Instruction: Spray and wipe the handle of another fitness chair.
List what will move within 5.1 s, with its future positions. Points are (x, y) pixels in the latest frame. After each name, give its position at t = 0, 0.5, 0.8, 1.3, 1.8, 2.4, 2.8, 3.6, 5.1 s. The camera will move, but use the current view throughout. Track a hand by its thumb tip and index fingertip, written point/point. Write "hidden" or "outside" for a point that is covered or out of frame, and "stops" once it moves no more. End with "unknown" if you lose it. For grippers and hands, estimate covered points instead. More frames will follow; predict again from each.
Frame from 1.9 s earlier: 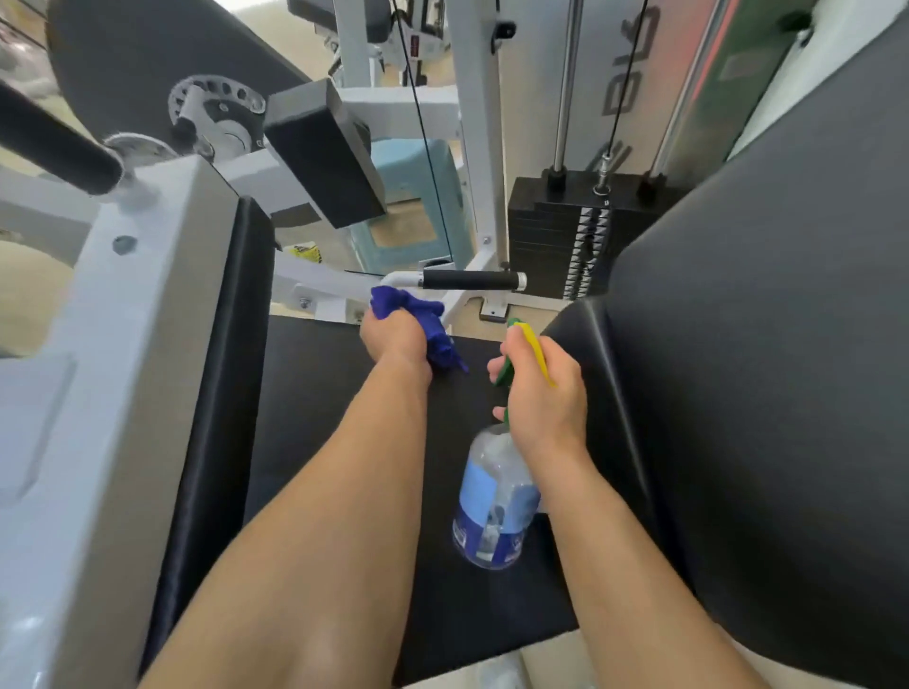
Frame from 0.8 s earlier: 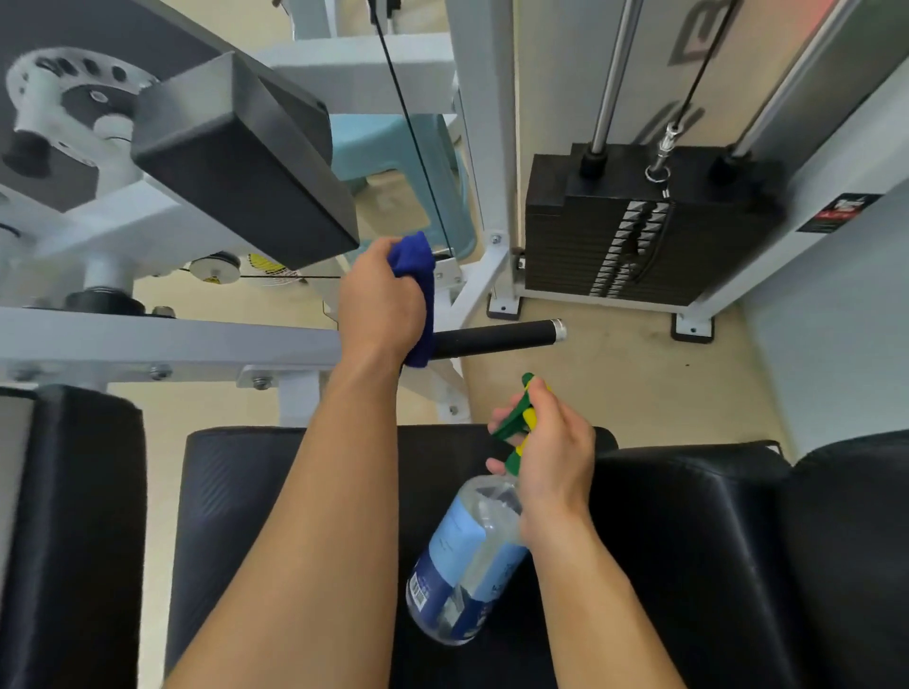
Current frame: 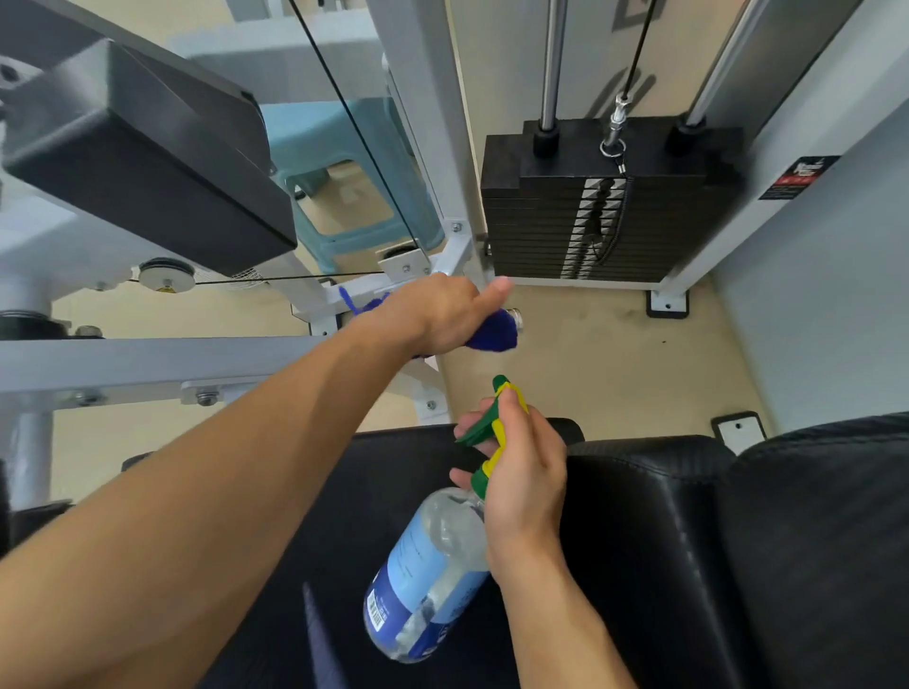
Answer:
blue cleaning cloth: (486, 331) (395, 317) (490, 335) (399, 349) (350, 337) (441, 339) (414, 311) (433, 354) (427, 340)
clear spray bottle with yellow-green trigger: (438, 554) (470, 524) (465, 521) (468, 540) (498, 523) (477, 491) (474, 504) (472, 506) (487, 509)
left hand: (508, 285)/(470, 326) (492, 327)/(467, 318) (522, 317)/(485, 317) (436, 348)/(407, 339) (385, 351)/(393, 332) (461, 356)/(458, 328) (495, 336)/(484, 320) (428, 280)/(411, 326) (455, 365)/(414, 345)
right hand: (506, 391)/(473, 413) (522, 367)/(482, 387) (526, 373)/(485, 390) (530, 379)/(488, 400) (539, 360)/(501, 391) (537, 343)/(498, 369) (532, 351)/(497, 375) (526, 356)/(490, 374) (520, 356)/(488, 383)

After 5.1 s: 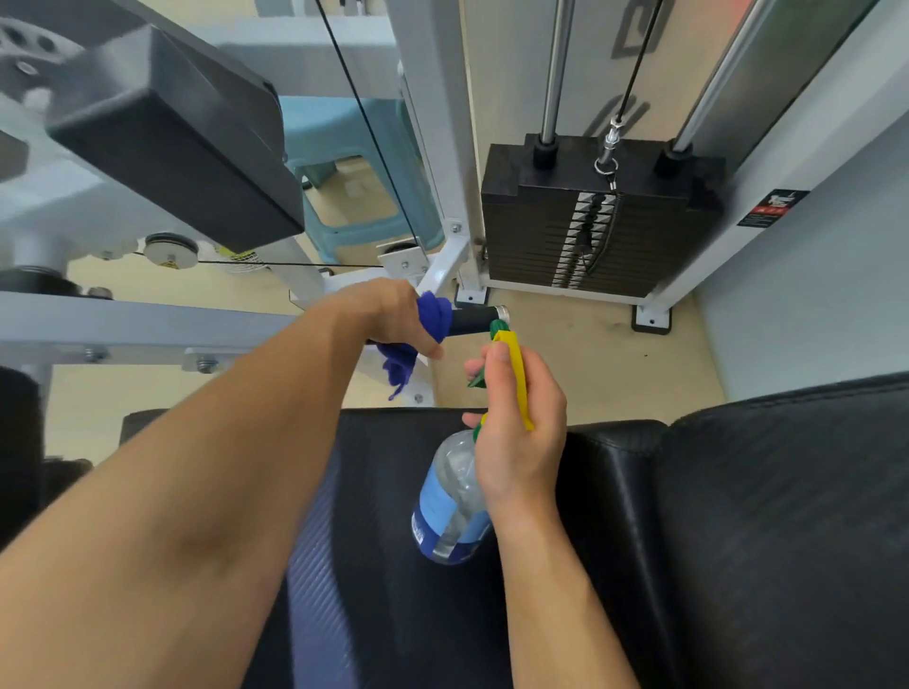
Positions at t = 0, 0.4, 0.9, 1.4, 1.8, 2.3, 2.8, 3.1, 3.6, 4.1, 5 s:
blue cleaning cloth: (419, 330) (393, 317) outside hidden hidden hidden hidden hidden hidden hidden hidden
clear spray bottle with yellow-green trigger: (460, 477) (437, 580) hidden hidden hidden hidden hidden hidden hidden hidden hidden
left hand: (443, 355)/(406, 334) (401, 348)/(400, 355) outside unknown
right hand: (500, 342)/(470, 367) (504, 373)/(461, 403) unknown

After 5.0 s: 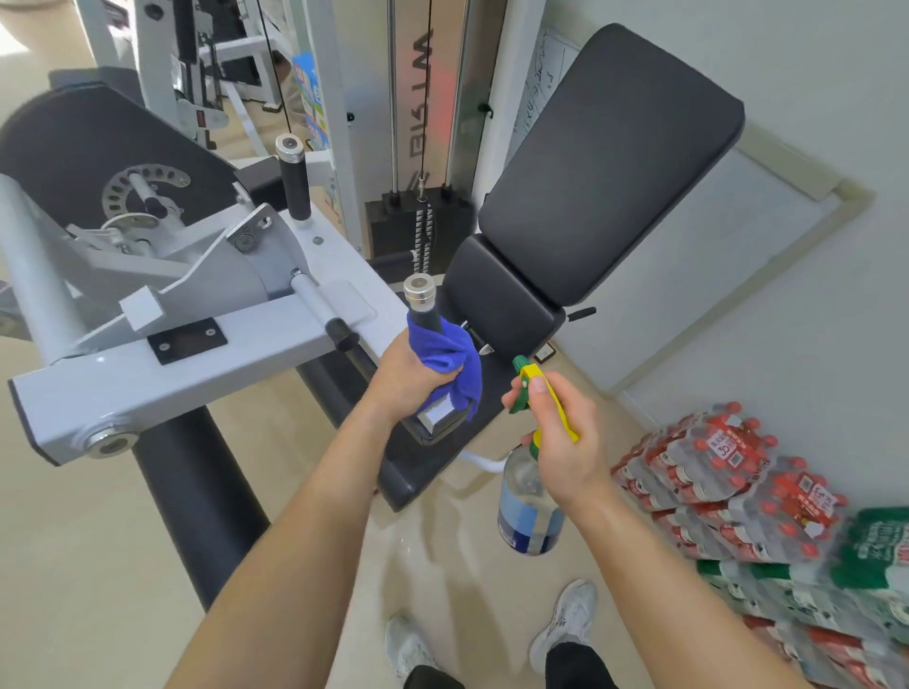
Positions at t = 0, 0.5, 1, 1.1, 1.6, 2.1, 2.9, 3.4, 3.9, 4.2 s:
blue cleaning cloth: (449, 358) (395, 358) (286, 223) (256, 182) (157, 118) (279, 195) (282, 197) (312, 188) (296, 219) (308, 188)
clear spray bottle with yellow-green trigger: (533, 483) (522, 387) (454, 273) (441, 268) (438, 256) (420, 236) (407, 230) (407, 217) (412, 228) (406, 231)
left hand: (454, 363)/(463, 364) (398, 338)/(402, 342) (261, 187)/(261, 182) (230, 144)/(229, 132) (143, 84)/(149, 72) (288, 194)/(299, 158) (309, 203)/(313, 167) (325, 183)/(312, 165) (286, 229)/(312, 214) (304, 199)/(314, 175)
right hand: (539, 374)/(511, 395) (540, 258)/(509, 286) (411, 177)/(400, 214) (392, 178)/(386, 214) (377, 175)/(379, 217) (381, 152)/(374, 185) (383, 146)/(371, 172) (384, 136)/(370, 158) (387, 141)/(375, 171) (372, 145)/(370, 185)

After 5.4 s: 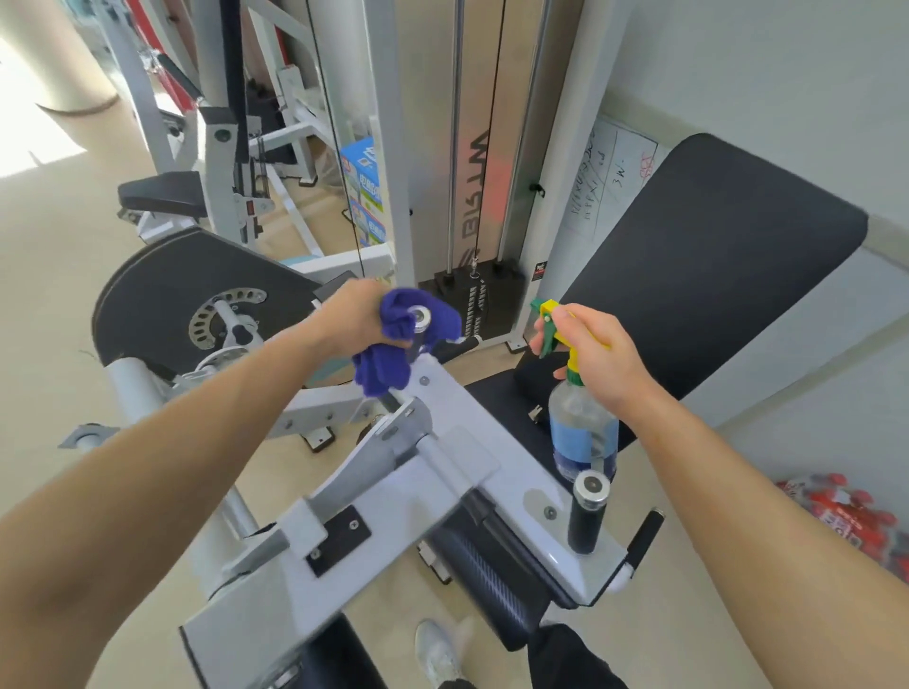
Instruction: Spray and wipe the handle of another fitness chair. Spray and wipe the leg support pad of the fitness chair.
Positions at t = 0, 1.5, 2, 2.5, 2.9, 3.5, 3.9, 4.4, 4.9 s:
blue cleaning cloth: (405, 334) outside outside outside (340, 595) (352, 580) (419, 546) (499, 638) (401, 477)
clear spray bottle with yellow-green trigger: (582, 415) outside outside outside outside outside outside outside outside
left hand: (409, 340)/(402, 326) outside outside outside/(337, 675) (359, 598)/(357, 596) (365, 566)/(366, 570) (428, 598)/(449, 574) (516, 664)/(523, 637) (402, 476)/(403, 473)
right hand: (557, 307)/(536, 331) outside outside outside (410, 670)/(405, 667) (422, 662)/(454, 640) (437, 681)/(466, 659) outside (442, 636)/(441, 627)

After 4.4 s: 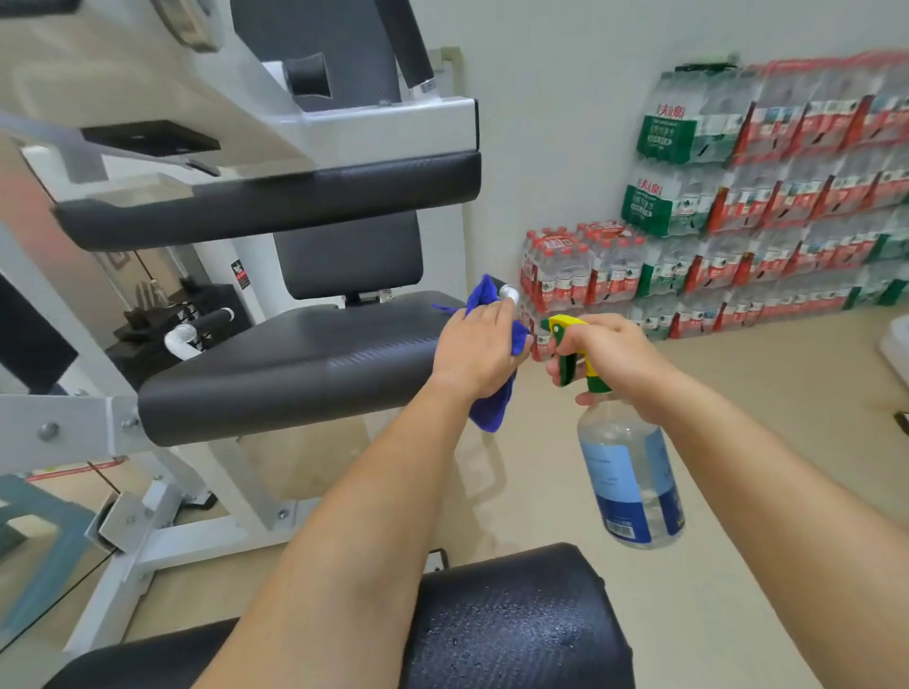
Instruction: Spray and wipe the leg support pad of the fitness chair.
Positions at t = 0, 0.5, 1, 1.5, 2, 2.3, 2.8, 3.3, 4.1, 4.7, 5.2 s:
blue cleaning cloth: (494, 355) (252, 375) (367, 377) (87, 424) (166, 391) (328, 369) (182, 407) (287, 375) (301, 425) (262, 498) (167, 609)
clear spray bottle with yellow-green trigger: (625, 455) (504, 449) (495, 467) (365, 499) (377, 488) (405, 472) (390, 490) (417, 491) (475, 476) (416, 671) outside
left hand: (521, 335)/(503, 325) (251, 364)/(251, 374) (376, 356)/(371, 355) (34, 381)/(55, 414) (218, 370)/(215, 384) (344, 387)/(345, 353) (149, 384)/(166, 393) (327, 404)/(321, 356) (349, 428)/(332, 421) (247, 452)/(255, 453) (121, 566)/(164, 544)
right hand: (561, 348)/(548, 347) (446, 353)/(437, 352) (432, 366)/(420, 367) (286, 407)/(294, 426) (314, 391)/(314, 401) (347, 369)/(341, 381) (331, 383)/(328, 392) (361, 370)/(352, 373) (414, 354)/(402, 354) (365, 460)/(364, 444) outside

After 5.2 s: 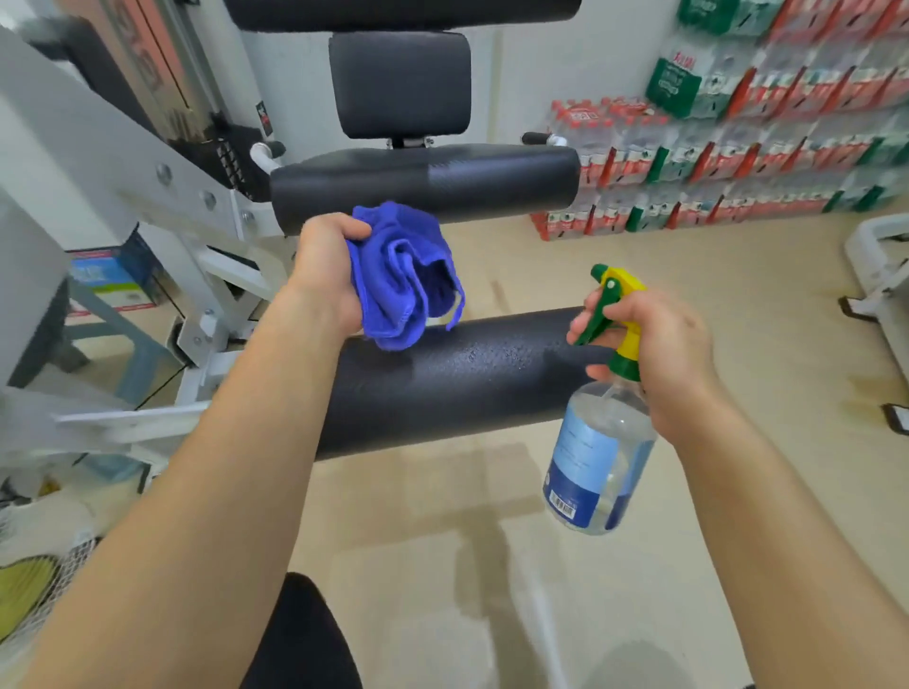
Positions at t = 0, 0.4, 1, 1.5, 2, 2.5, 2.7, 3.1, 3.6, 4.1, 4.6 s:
blue cleaning cloth: (403, 274) (339, 370) (486, 343) (528, 329) (314, 348) (589, 312) (629, 307) (460, 343) (316, 368) (293, 404) (294, 379)
clear spray bottle with yellow-green trigger: (602, 433) (613, 548) (642, 567) (626, 556) (552, 542) (697, 555) (687, 550) (589, 534) (546, 543) (508, 561) (514, 563)
left hand: (376, 241)/(401, 231) (306, 339)/(331, 319) (501, 351)/(514, 356) (545, 351)/(548, 329) (327, 374)/(341, 348) (625, 322)/(628, 311) (653, 331)/(666, 318) (429, 415)/(458, 352) (312, 376)/(330, 345) (280, 471)/(306, 405) (332, 377)/(338, 354)
right hand: (604, 311)/(586, 303) (582, 439)/(565, 433) (614, 462)/(598, 455) (608, 449)/(592, 443) (525, 437)/(515, 431) (693, 453)/(673, 446) (693, 453)/(671, 442) (585, 437)/(568, 430) (518, 437)/(504, 432) (457, 455)/(444, 453) (482, 464)/(467, 461)

